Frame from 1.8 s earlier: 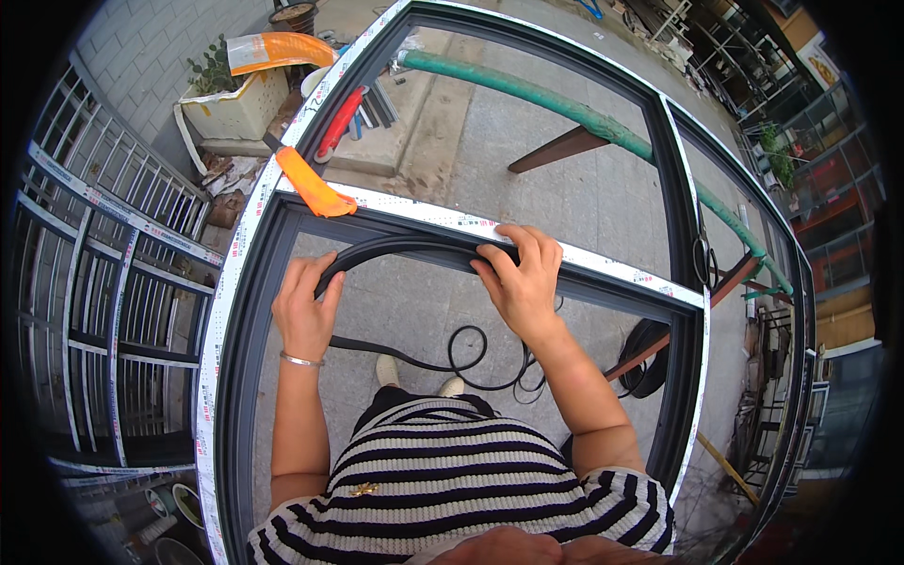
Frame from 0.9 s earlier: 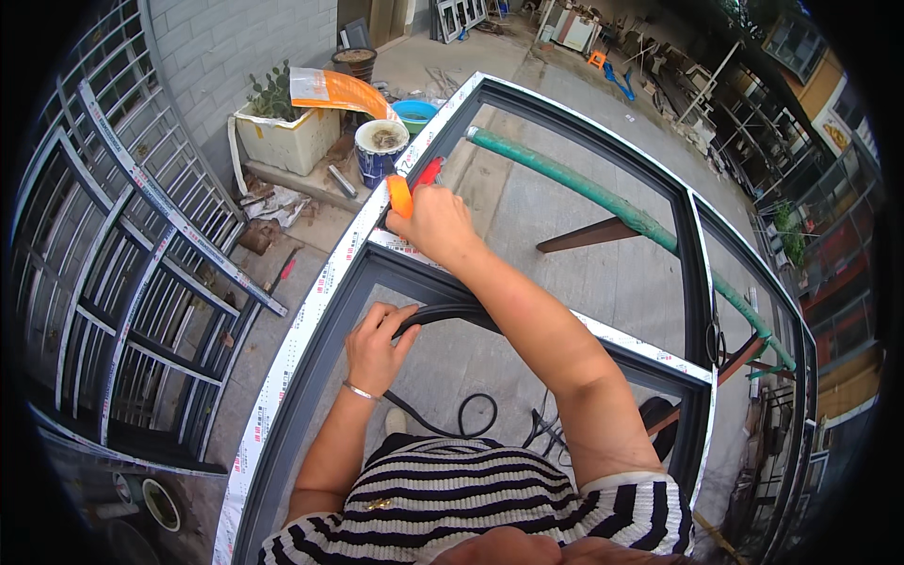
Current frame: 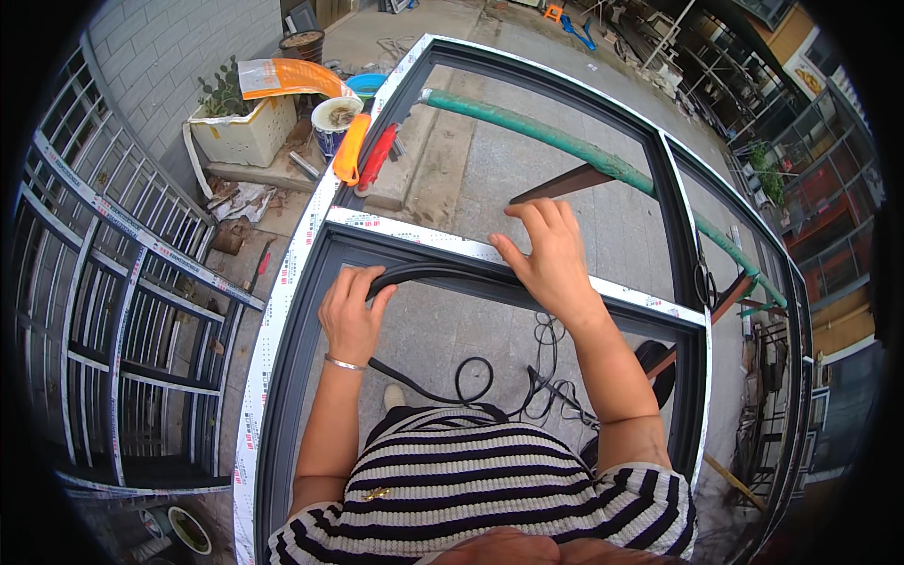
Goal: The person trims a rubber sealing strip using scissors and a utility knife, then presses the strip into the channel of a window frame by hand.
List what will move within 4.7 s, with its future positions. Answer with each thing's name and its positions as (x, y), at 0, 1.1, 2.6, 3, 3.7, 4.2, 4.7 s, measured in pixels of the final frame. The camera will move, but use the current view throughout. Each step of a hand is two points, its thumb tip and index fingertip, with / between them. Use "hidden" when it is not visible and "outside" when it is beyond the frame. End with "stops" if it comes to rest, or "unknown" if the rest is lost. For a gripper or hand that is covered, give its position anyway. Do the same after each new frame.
black rubber sealing strip: (407, 273) (383, 260) (356, 274) (425, 261) (355, 275) (338, 280) (335, 298)
left hand: (391, 290)/(379, 272) (402, 264)/(377, 237) (449, 276)/(452, 234) (423, 269)/(434, 225) (359, 334)/(368, 329) (351, 308)/(352, 308) (323, 335)/(303, 324)
right hand: (494, 243)/(513, 207) (502, 295)/(527, 255) (491, 286)/(519, 251) (523, 295)/(541, 256) (581, 311)/(582, 267) (583, 307)/(586, 267) (579, 302)/(582, 266)

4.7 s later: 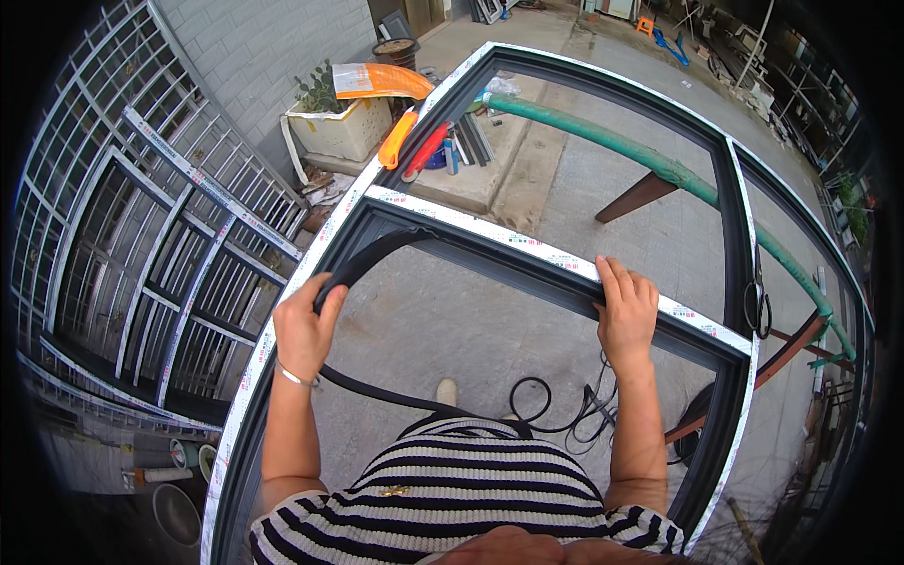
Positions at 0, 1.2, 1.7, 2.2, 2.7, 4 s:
black rubber sealing strip: (360, 261) (351, 222) (350, 262) stops
left hand: (341, 287)/(329, 278) (339, 230)/(330, 219) (353, 278)/(340, 268) (354, 281)/(341, 283) (363, 278)/(349, 267) (357, 272)/(346, 260)
right hand: (604, 303)/(603, 260) (417, 291)/(412, 288) (376, 231)/(377, 238) (379, 231)/(378, 233) (385, 251)/(381, 245) (395, 275)/(389, 274)

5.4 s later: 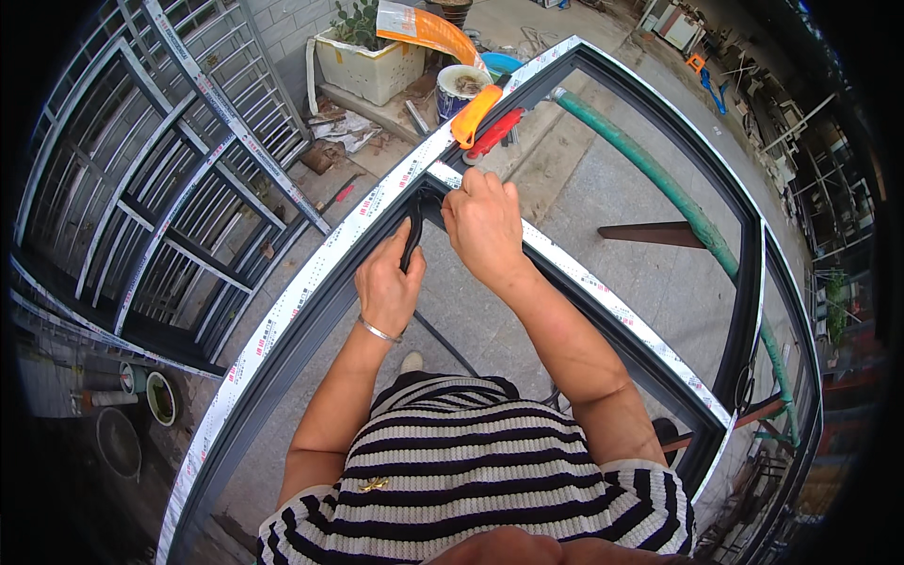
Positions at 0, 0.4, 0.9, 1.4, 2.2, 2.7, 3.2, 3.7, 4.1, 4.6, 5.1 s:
black rubber sealing strip: (414, 236) (425, 235) (409, 227) (411, 227) (410, 229) (407, 224) (399, 235) (393, 250) (402, 256) (417, 237) (422, 261)
left hand: (415, 251)/(404, 220) (424, 251)/(418, 214) (410, 248)/(400, 209) (411, 249)/(400, 211) (410, 251)/(400, 214) (403, 248)/(394, 215) (392, 260)/(392, 231) (398, 256)/(398, 255) (392, 252)/(393, 258) (385, 257)/(388, 258) (401, 284)/(405, 286)
right hand: (449, 211)/(454, 212) (448, 210)/(450, 208) (445, 214)/(448, 203) (434, 200)/(453, 161) (433, 197)/(450, 161) (433, 197)/(438, 164) (428, 208)/(430, 197) (416, 246)/(418, 239) (439, 270)/(437, 258) (744, 389)/(760, 383) (762, 391)/(781, 360)

